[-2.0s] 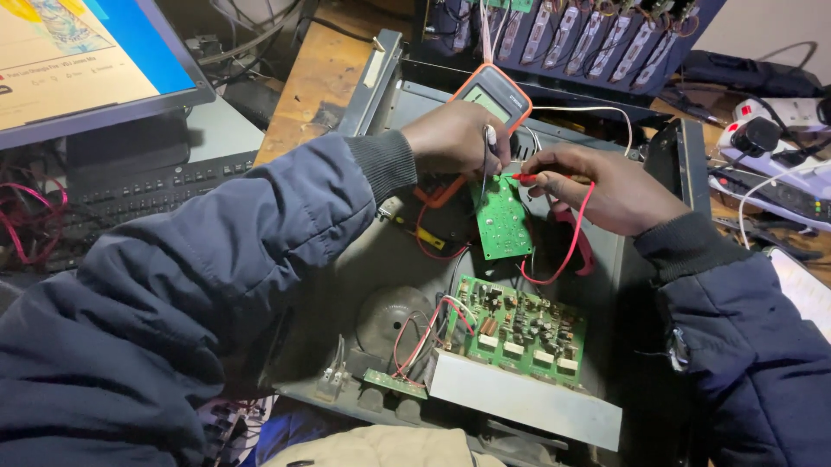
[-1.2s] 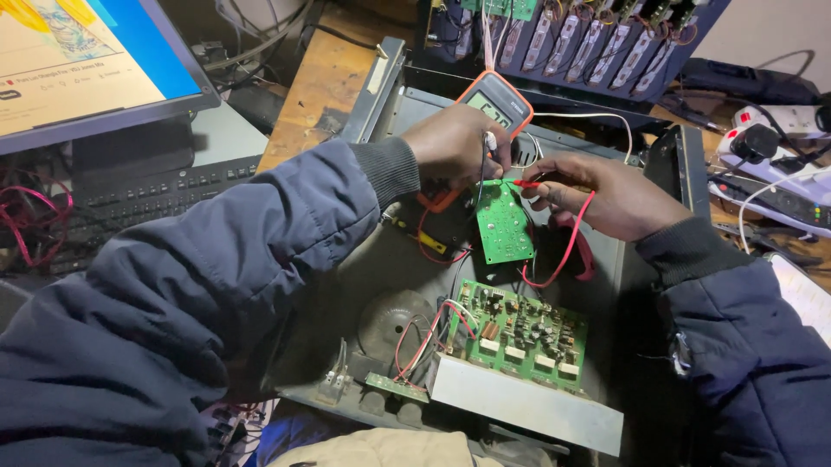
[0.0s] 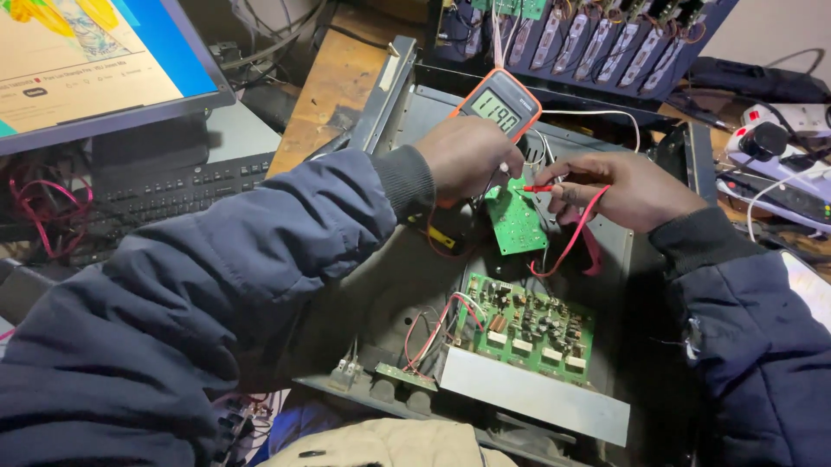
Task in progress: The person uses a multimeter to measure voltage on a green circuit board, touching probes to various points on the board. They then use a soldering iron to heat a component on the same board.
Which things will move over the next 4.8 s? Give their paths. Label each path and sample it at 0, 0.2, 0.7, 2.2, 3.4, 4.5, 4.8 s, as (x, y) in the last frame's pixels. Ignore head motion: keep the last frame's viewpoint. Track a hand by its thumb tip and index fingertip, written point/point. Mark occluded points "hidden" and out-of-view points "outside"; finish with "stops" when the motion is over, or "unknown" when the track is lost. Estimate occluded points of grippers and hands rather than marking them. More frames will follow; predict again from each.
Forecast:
red multimeter probe: (551, 188) (554, 187) (556, 187) (556, 184) (552, 210) stops
black multimeter probe: (500, 176) (499, 177) (503, 183) (497, 193) (468, 229) (480, 228) (482, 228)
left hand: (482, 171)/(516, 177) (504, 185)/(515, 176) (501, 186)/(528, 181) (490, 194)/(523, 198) (454, 215)/(484, 239) (463, 222)/(517, 218) (468, 221)/(514, 218)
right hand: (554, 189)/(537, 190) (560, 185)/(542, 189) (566, 185)/(550, 188) (565, 179)/(555, 184) (574, 219)/(550, 212) (573, 208)/(558, 214) (582, 207)/(557, 211)

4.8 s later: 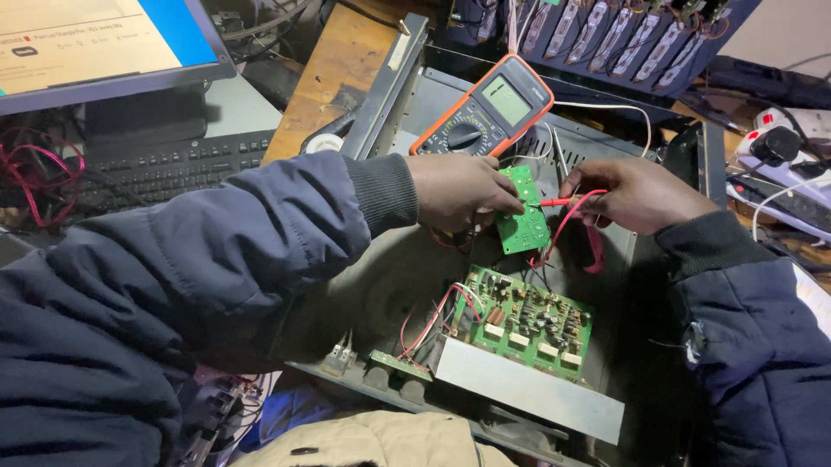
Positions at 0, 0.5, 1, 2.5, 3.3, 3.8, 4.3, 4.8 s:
left hand: (474, 211)/(521, 211) (476, 210)/(523, 212) (472, 213)/(522, 215) (484, 217)/(524, 214) (486, 218)/(525, 214) stops
right hand: (591, 203)/(565, 205) (584, 202)/(565, 206) (590, 202)/(567, 205) (612, 205)/(565, 202) (605, 202)/(565, 203) stops

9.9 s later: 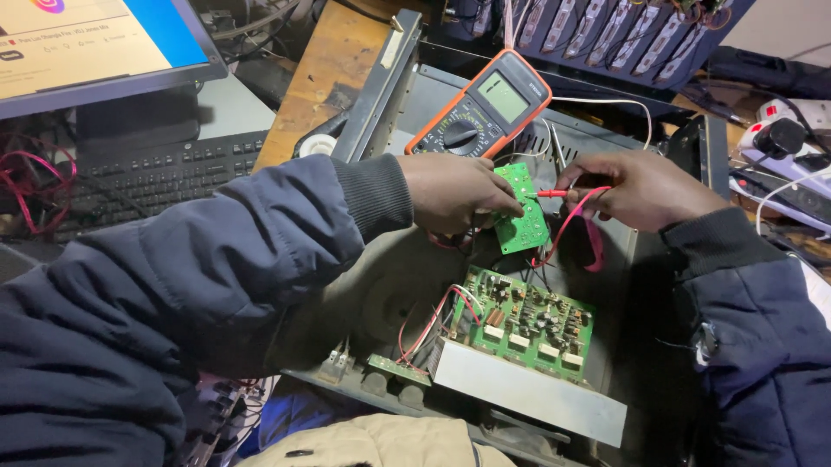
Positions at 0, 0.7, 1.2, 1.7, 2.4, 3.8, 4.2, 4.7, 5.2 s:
red multimeter probe: (561, 193) (558, 198) (560, 198) (560, 197) (561, 198) (562, 195) (562, 197) (562, 196) (567, 177)
black multimeter probe: (487, 219) (486, 220) (487, 220) (486, 220) (486, 219) (485, 219) (485, 219) (485, 219) (492, 192)
left hand: (478, 213)/(523, 214) (484, 213)/(520, 215) (482, 215)/(522, 214) (474, 211)/(521, 213) (483, 214)/(520, 213) (478, 213)/(521, 213) (465, 211)/(521, 212) (473, 213)/(521, 211) (503, 200)/(523, 200)
right hand: (582, 197)/(562, 199) (591, 204)/(558, 201) (589, 205)/(560, 202) (593, 198)/(561, 201) (591, 201)/(561, 202) (588, 200)/(561, 198) (592, 198)/(561, 201) (586, 200)/(562, 200) (581, 179)/(571, 182)

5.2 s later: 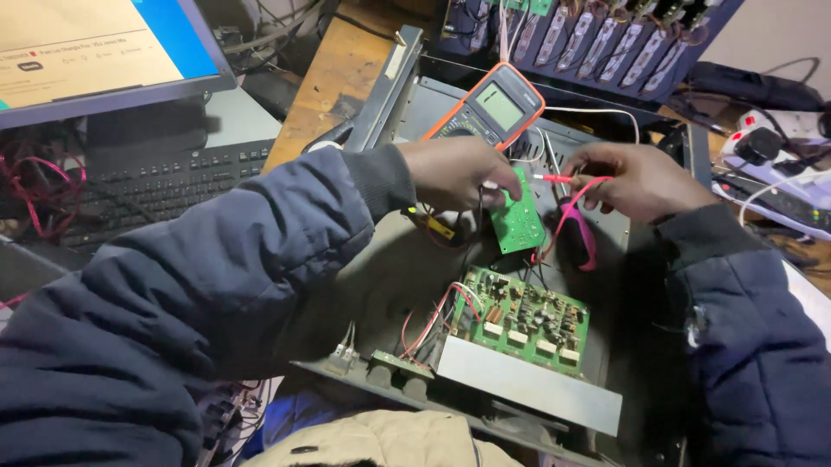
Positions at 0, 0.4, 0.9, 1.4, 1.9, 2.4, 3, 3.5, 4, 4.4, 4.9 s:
red multimeter probe: (561, 179) (591, 169) (593, 337) (622, 283) (602, 261) (567, 275) (545, 262) (542, 252) (542, 255) (545, 252) (537, 246)
black multimeter probe: (491, 193) (480, 188) (470, 283) (512, 227) (537, 210) (552, 176) (528, 196) (528, 200) stops
left hand: (501, 200)/(520, 201) (485, 202)/(505, 199) (429, 316)/(462, 321) (453, 265)/(523, 270) (538, 226)/(533, 217) (537, 188)/(546, 187) (527, 209)/(534, 207) (543, 216)/(545, 209) (526, 212)/(537, 208) (526, 215)/(530, 207) (523, 212)/(528, 208)
right hand: (574, 181)/(565, 184) (611, 204)/(591, 193) (575, 334)/(576, 338) (614, 297)/(604, 284) (583, 272)/(578, 260) (560, 290)/(554, 258) (556, 305)/(538, 263) (554, 299)/(536, 252) (551, 316)/(535, 256) (553, 315)/(536, 251) (528, 304)/(528, 251)

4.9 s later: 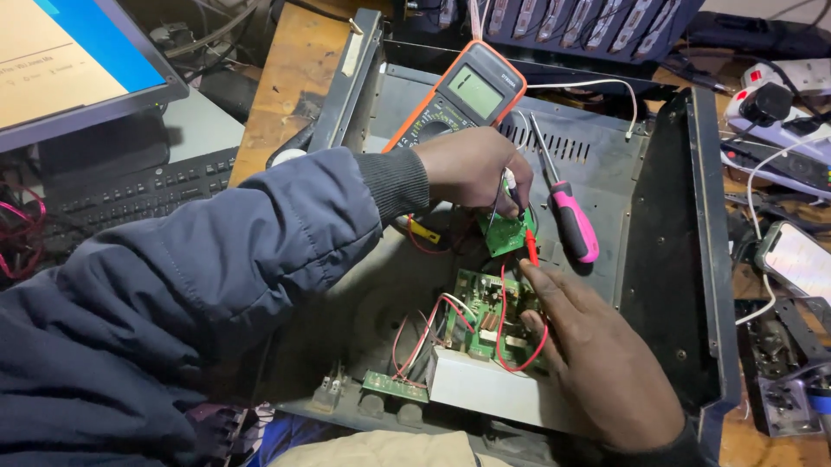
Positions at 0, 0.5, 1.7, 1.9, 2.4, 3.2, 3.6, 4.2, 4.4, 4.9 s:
small green circuit board: (505, 224) (505, 224) (505, 224) (505, 224) (510, 230) (504, 239) (502, 240) (508, 235) (535, 203) (525, 192)
red multimeter probe: (531, 249) (533, 250) (510, 330) (508, 345) (552, 309) stops
black multimeter probe: (513, 192) (513, 192) (437, 340) stops
blue soldering iron: outside outside outside outside outside outside outside outside outside (748, 331)
left hand: (513, 213)/(519, 208) (514, 216)/(519, 208) (410, 350)/(422, 345) (416, 310)/(405, 315) (474, 211)/(534, 201) (476, 225)/(492, 203) (476, 234)/(484, 211) (486, 230)/(487, 208) (530, 199)/(516, 165) (515, 194)/(505, 177)
right hand: (524, 322)/(520, 262) (529, 318)/(524, 262) (543, 414)/(503, 351) (568, 424)/(505, 346) outside/(723, 430) outside outside outside outside (778, 450)/(757, 348)

